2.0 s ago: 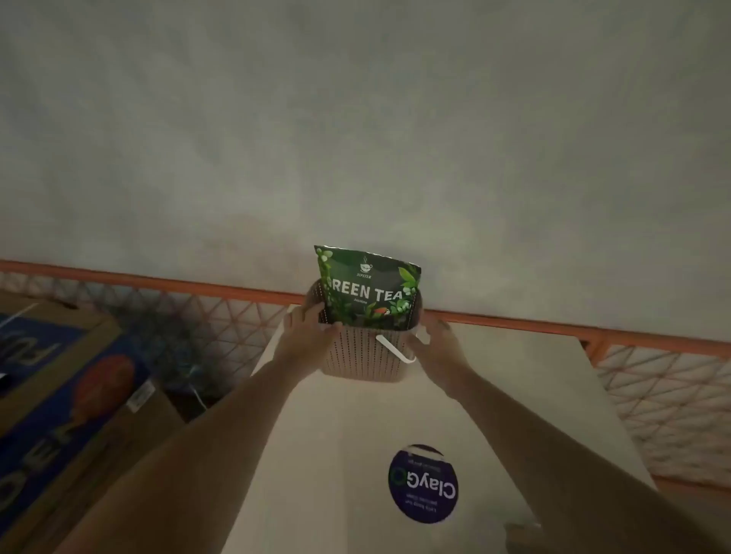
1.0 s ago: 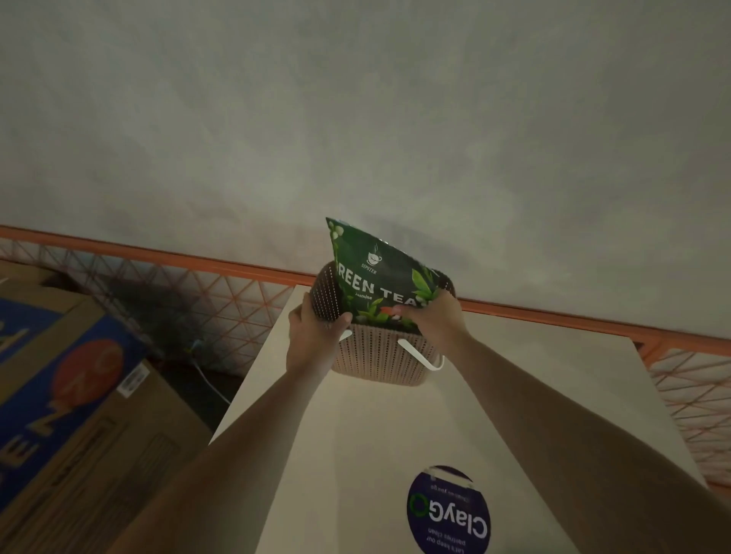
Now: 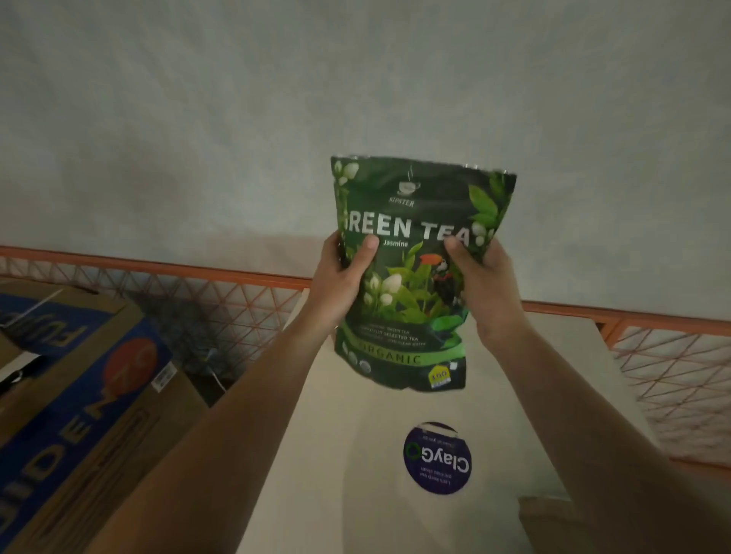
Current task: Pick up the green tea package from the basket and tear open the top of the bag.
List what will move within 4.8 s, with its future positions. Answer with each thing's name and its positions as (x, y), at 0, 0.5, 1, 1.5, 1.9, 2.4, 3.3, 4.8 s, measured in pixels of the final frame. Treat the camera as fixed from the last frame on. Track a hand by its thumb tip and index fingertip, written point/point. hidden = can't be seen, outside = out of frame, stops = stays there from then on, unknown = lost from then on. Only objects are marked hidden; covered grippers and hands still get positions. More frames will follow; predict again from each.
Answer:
green tea pouch: (411, 272) (401, 432) (405, 453) (404, 466) (402, 478) (405, 475) (423, 475) (445, 505)
left hand: (377, 237)/(358, 232) (377, 417)/(341, 391) (384, 415)/(362, 393) (425, 429)/(422, 448) (426, 438)/(422, 461) (421, 450)/(429, 480) (419, 454)/(431, 463) (427, 414)/(434, 444)
right hand: (450, 238)/(447, 226) (444, 424)/(454, 431) (458, 428)/(457, 425) (448, 446)/(443, 454) (442, 464)/(432, 472) (444, 471)/(433, 481) (448, 480)/(429, 478) (453, 444)/(435, 445)

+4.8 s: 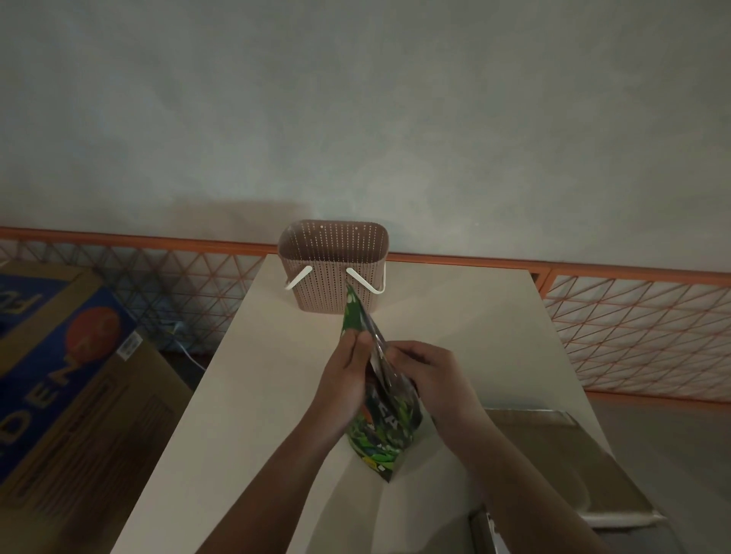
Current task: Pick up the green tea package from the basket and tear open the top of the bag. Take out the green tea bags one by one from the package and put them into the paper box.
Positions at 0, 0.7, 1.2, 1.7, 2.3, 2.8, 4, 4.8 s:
green tea pouch: (380, 394) (381, 404) (386, 388) (383, 379) (393, 372) (393, 366) (406, 420) (419, 452)
left hand: (368, 331)/(375, 355) (369, 320)/(378, 345) (350, 313)/(356, 337) (367, 342)/(349, 326) (360, 295)/(354, 295) (345, 327)/(362, 371) (397, 396)/(429, 394) (399, 423)/(434, 412)
right hand: (389, 352)/(374, 353) (382, 348)/(376, 347) (415, 340)/(411, 343) (413, 348)/(420, 331) (444, 324)/(443, 319) (416, 303)/(414, 296) (426, 383)/(416, 361) (439, 425)/(425, 409)

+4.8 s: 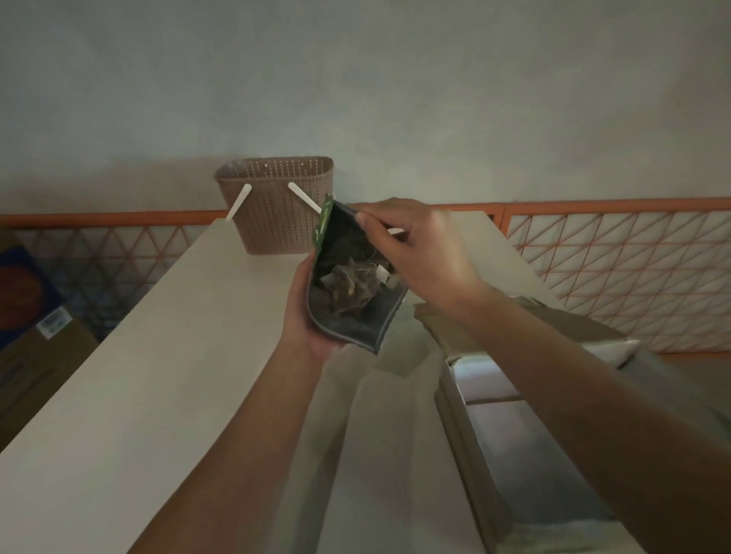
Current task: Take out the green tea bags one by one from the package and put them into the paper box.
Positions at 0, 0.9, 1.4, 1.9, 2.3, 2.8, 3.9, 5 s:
green tea pouch: (354, 276) (363, 290) (394, 283) (421, 283) (432, 300) (417, 295) (423, 283) (439, 299)
pyramid tea bag: hidden (355, 332) (393, 328) (550, 299) (509, 396) (496, 440) (496, 440) hidden
pyramid tea bag: hidden hidden hidden hidden hidden hidden (528, 331) (518, 490)
left hand: (330, 247)/(371, 241) (326, 279)/(371, 281) (350, 277)/(401, 285) (381, 274)/(426, 272) (389, 288)/(441, 293) (385, 285)/(428, 280) (376, 282)/(422, 275) (398, 288)/(453, 293)
right hand: (366, 215)/(353, 210) (393, 293)/(401, 276) (403, 319)/(416, 305) (551, 279)/(564, 280) (504, 368)/(512, 364) (452, 333)/(453, 321) (540, 328)/(552, 322) (515, 379)/(497, 373)

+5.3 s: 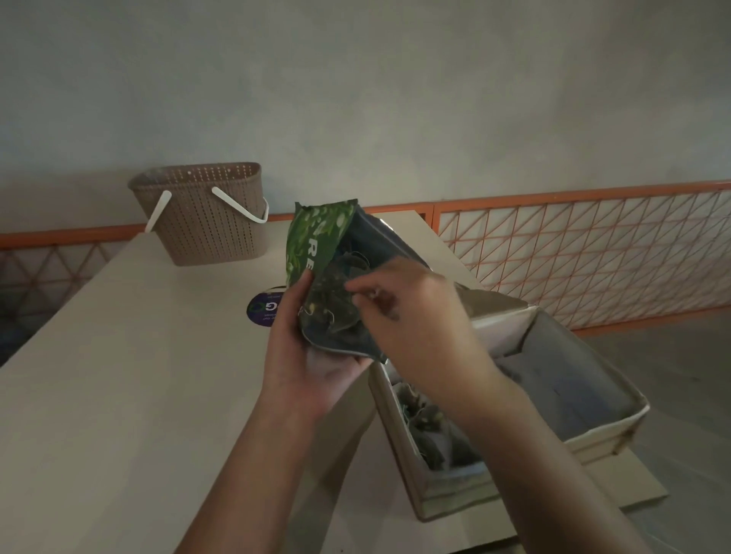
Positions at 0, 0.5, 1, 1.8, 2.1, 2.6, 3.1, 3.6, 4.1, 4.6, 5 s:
pyramid tea bag: hidden (341, 288) (427, 249) (426, 406) hidden hidden hidden hidden hidden hidden hidden
pyramid tea bag: hidden hidden hidden (339, 312) (339, 314) (329, 317) (375, 282) (439, 359) hidden hidden hidden
left hand: (316, 273)/(354, 265) (307, 270)/(346, 266) (302, 268)/(341, 260) (310, 273)/(358, 272) (306, 277)/(350, 271) (299, 275)/(347, 268) (306, 272)/(350, 268) (311, 274)/(357, 273) (309, 274)/(351, 269) (289, 270)/(331, 261) (287, 272)/(332, 264)
right hand: (362, 294)/(348, 280) (356, 291)/(337, 282) (441, 264)/(439, 246) (430, 345)/(432, 336) (371, 311)/(364, 300) (321, 318)/(333, 318) (382, 299)/(371, 252) (439, 352)/(444, 343) (402, 294)/(398, 284) (295, 295)/(293, 277) (297, 307)/(305, 307)

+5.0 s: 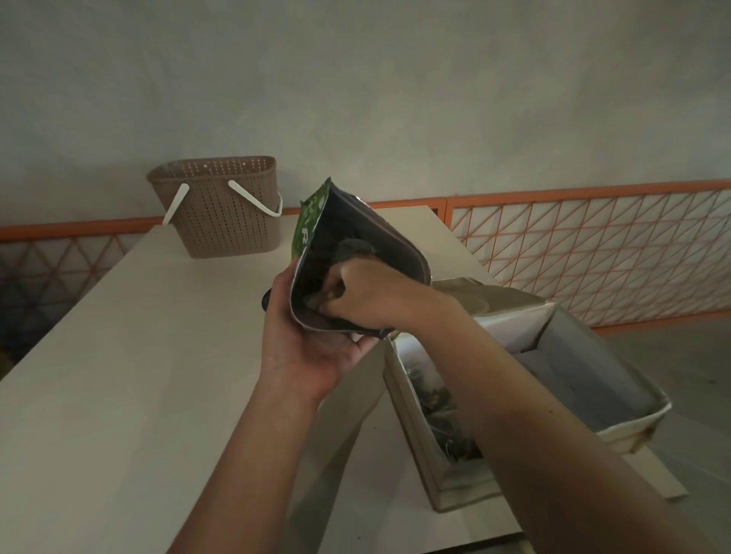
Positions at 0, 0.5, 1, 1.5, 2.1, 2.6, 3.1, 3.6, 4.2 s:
green tea pouch: (354, 257) (356, 254) (364, 254) (366, 258) (366, 253) (361, 250) (361, 247) (373, 254) (374, 254)
pyramid tea bag: (320, 299) (425, 262) (515, 313) (461, 387) hidden hidden hidden hidden hidden
pyramid tea bag: hidden hidden hidden hidden hidden (357, 292) (454, 232) (551, 222) hidden
pyramid tea bag: hidden hidden hidden hidden hidden hidden (375, 291) (387, 298) (397, 307)
left hand: (308, 264)/(351, 257) (316, 259)/(362, 255) (327, 261)/(368, 250) (328, 260)/(372, 254) (322, 261)/(362, 255) (318, 260)/(362, 255) (318, 256)/(357, 253) (333, 263)/(369, 254) (335, 264)/(374, 259)
right hand: (315, 298)/(323, 300) (403, 277)/(425, 235) (511, 291)/(495, 296) (450, 308)/(447, 306) (326, 289)/(336, 290) (342, 305)/(338, 290) (440, 216)/(430, 198) (562, 191)/(560, 175) (408, 299)/(409, 281)

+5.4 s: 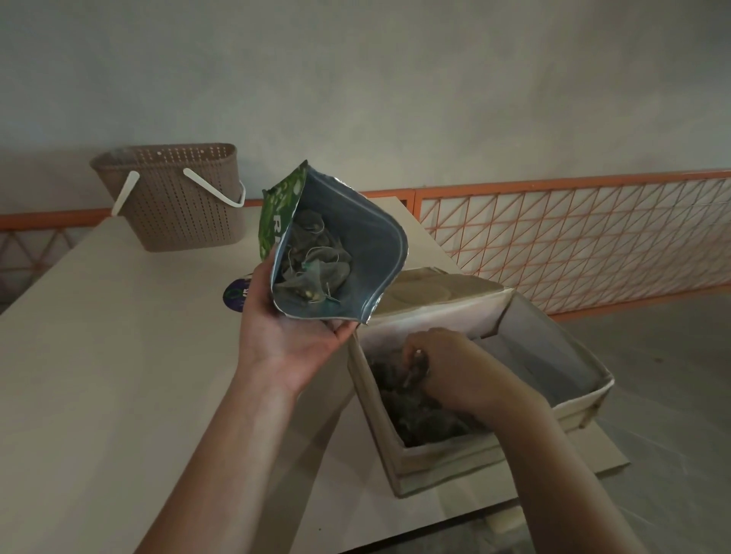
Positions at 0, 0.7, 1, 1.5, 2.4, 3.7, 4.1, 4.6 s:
green tea pouch: (330, 244) (304, 240) (299, 213) (310, 231) (329, 241) (334, 245) stops
pyramid tea bag: hidden hidden hidden (336, 332) (344, 508) stops
pyramid tea bag: hidden hidden hidden hidden hidden (378, 278) (440, 329) (403, 375)
left hand: (284, 252)/(330, 251) (272, 229)/(321, 222) (276, 218)/(319, 207) (293, 228)/(334, 221) (292, 241)/(342, 242) (294, 246)/(335, 239) (297, 249)/(337, 241) (298, 251)/(340, 247)
right hand: (414, 374)/(393, 362) (313, 173)/(301, 160) (339, 169)/(329, 132) (338, 193)/(331, 162) (347, 287)/(351, 283) (387, 282)/(387, 285) (444, 319)/(458, 312) (416, 360)/(415, 345)

